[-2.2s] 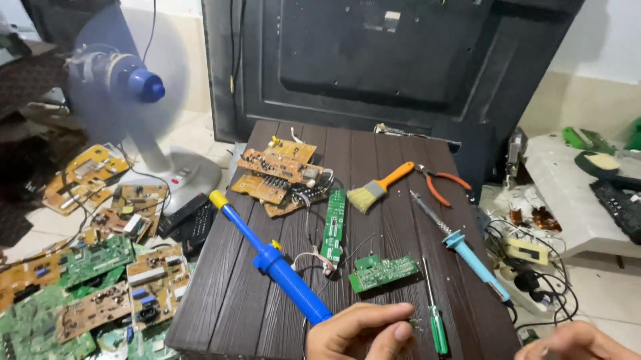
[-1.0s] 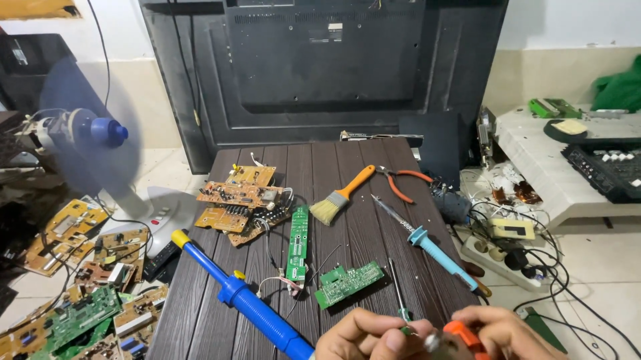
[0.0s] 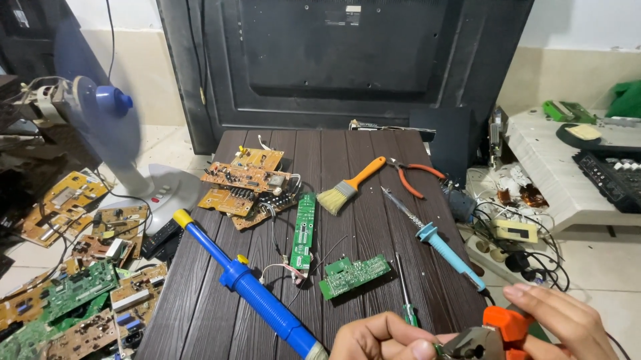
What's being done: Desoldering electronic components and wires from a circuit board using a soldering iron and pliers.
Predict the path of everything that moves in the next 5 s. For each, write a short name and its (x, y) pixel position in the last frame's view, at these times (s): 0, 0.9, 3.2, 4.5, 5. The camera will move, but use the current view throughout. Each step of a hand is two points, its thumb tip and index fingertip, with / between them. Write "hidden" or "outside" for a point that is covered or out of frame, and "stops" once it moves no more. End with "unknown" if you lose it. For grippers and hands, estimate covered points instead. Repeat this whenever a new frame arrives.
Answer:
large orange-handled combination pliers: (498, 338) (495, 337) (481, 336) (481, 343) (474, 339)
right hand: (533, 342)/(511, 295) (514, 338)/(498, 318) (474, 349)/(481, 322) (466, 341)/(489, 347) (466, 345)/(475, 341)

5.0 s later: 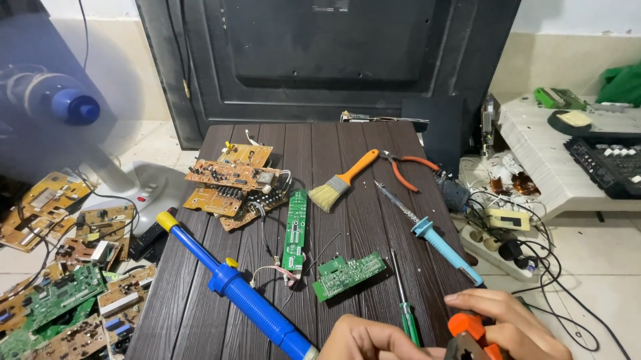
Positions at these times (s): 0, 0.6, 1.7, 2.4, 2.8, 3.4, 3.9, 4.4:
large orange-handled combination pliers: (469, 339) (468, 333) (458, 338) (450, 340) stops
tiny green circuit board piece with component: hidden hidden (424, 337) (421, 328) (416, 324) (408, 317) (405, 312) (403, 308)
right hand: (461, 345)/(471, 340) (463, 336)/(471, 340) (448, 349)/(473, 353) (461, 350)/(455, 340) (458, 351)/(444, 333) (448, 351)/(431, 328) outside (449, 359)/outside

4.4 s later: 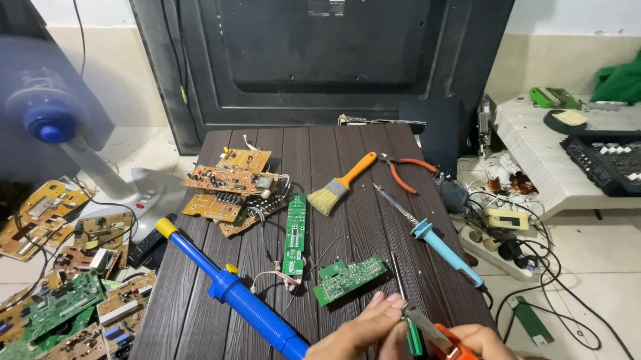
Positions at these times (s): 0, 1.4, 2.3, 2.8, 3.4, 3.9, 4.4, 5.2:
large orange-handled combination pliers: (454, 346) (466, 341) (468, 340) (461, 338) (466, 340) (473, 340) (464, 335) (460, 340)
tiny green circuit board piece with component: (405, 310) (415, 336) (398, 329) (403, 325) (400, 317) (397, 318) (392, 314) (390, 315)
left hand: (407, 331)/(396, 323) (414, 355)/(402, 325) (396, 340)/(383, 334) (394, 337)/(385, 334) (392, 328)/(386, 324) (390, 333)/(385, 327) (386, 329)/(381, 318) (385, 333)/(382, 324)
right hand: outside (460, 349)/(466, 349) (471, 355)/(468, 344) (457, 347)/(457, 343) (466, 352)/(466, 348) (484, 355)/(479, 345) (466, 353)/(459, 342) (469, 349)/(463, 334)

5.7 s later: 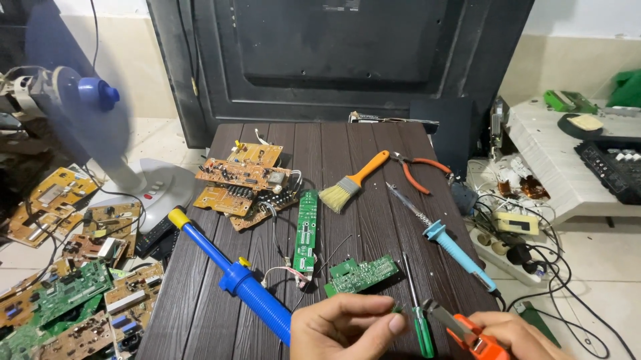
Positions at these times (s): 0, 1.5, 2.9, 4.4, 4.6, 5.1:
large orange-handled combination pliers: (475, 339) (466, 344) (471, 343) (462, 344) (465, 344) (476, 334)
tiny green circuit board piece with component: (397, 310) (414, 319) (415, 327) (419, 326) (419, 328) hidden
left hand: (394, 326)/(387, 311) (415, 339)/(405, 326) (417, 332)/(406, 330) (420, 341)/(411, 340) (420, 348)/(413, 341) (407, 348)/(406, 340)
right hand: (474, 356)/(472, 341) (456, 359)/(453, 358) (465, 351)/(457, 354) (456, 347)/(464, 345) (460, 344)/(468, 344) (467, 358)/(469, 325)

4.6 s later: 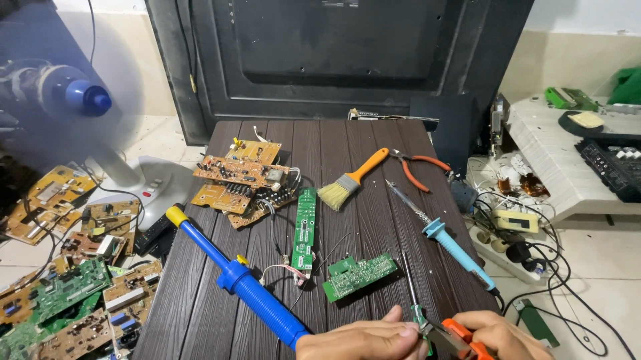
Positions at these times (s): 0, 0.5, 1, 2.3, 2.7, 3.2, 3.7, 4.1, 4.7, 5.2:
large orange-handled combination pliers: (467, 343) (478, 332) (486, 328) (477, 330) (470, 326) (498, 315) (460, 304) (449, 306) stops
tiny green circuit board piece with component: (421, 329) hidden hidden hidden hidden hidden hidden (385, 277) (377, 282) (409, 281)
left hand: (421, 350)/(414, 343) (408, 350)/(407, 342) outside outside outside outside (337, 330)/(342, 302) (379, 294)/(379, 271) (369, 302)/(374, 271) (393, 302)/(405, 272)
right hand: (462, 344)/(470, 344) (469, 357)/(471, 324) (465, 346)/(490, 323) outside/(493, 348) (461, 359)/(487, 343) (485, 340)/(508, 327) (459, 337)/(478, 316) (456, 318)/(462, 301) (378, 297)/(385, 277) (415, 296)/(416, 276)

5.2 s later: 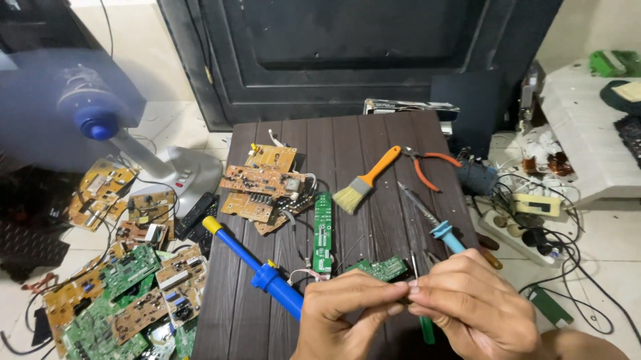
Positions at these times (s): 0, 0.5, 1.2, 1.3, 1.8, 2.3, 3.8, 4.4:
large orange-handled combination pliers: (456, 291) (456, 291) (456, 291) (456, 291) (453, 293) (463, 317) (443, 340) (443, 341)
tiny green circuit board piece with component: (408, 297) (429, 310) (401, 291) (381, 290) (354, 283) (376, 289) (397, 298) (399, 298)
left hand: (396, 310)/(404, 291) (424, 325)/(422, 304) (393, 307)/(391, 289) (378, 305)/(373, 286) (353, 294)/(346, 280) (371, 304)/(366, 286) (397, 317)/(387, 288) (394, 308)/(394, 304)
right hand: (412, 309)/(413, 295) (437, 319)/(442, 303) (446, 303)/(453, 277) (453, 311)/(457, 288) (442, 320)/(447, 289) (473, 350)/(484, 310) outside/(453, 355) outside/(456, 357)

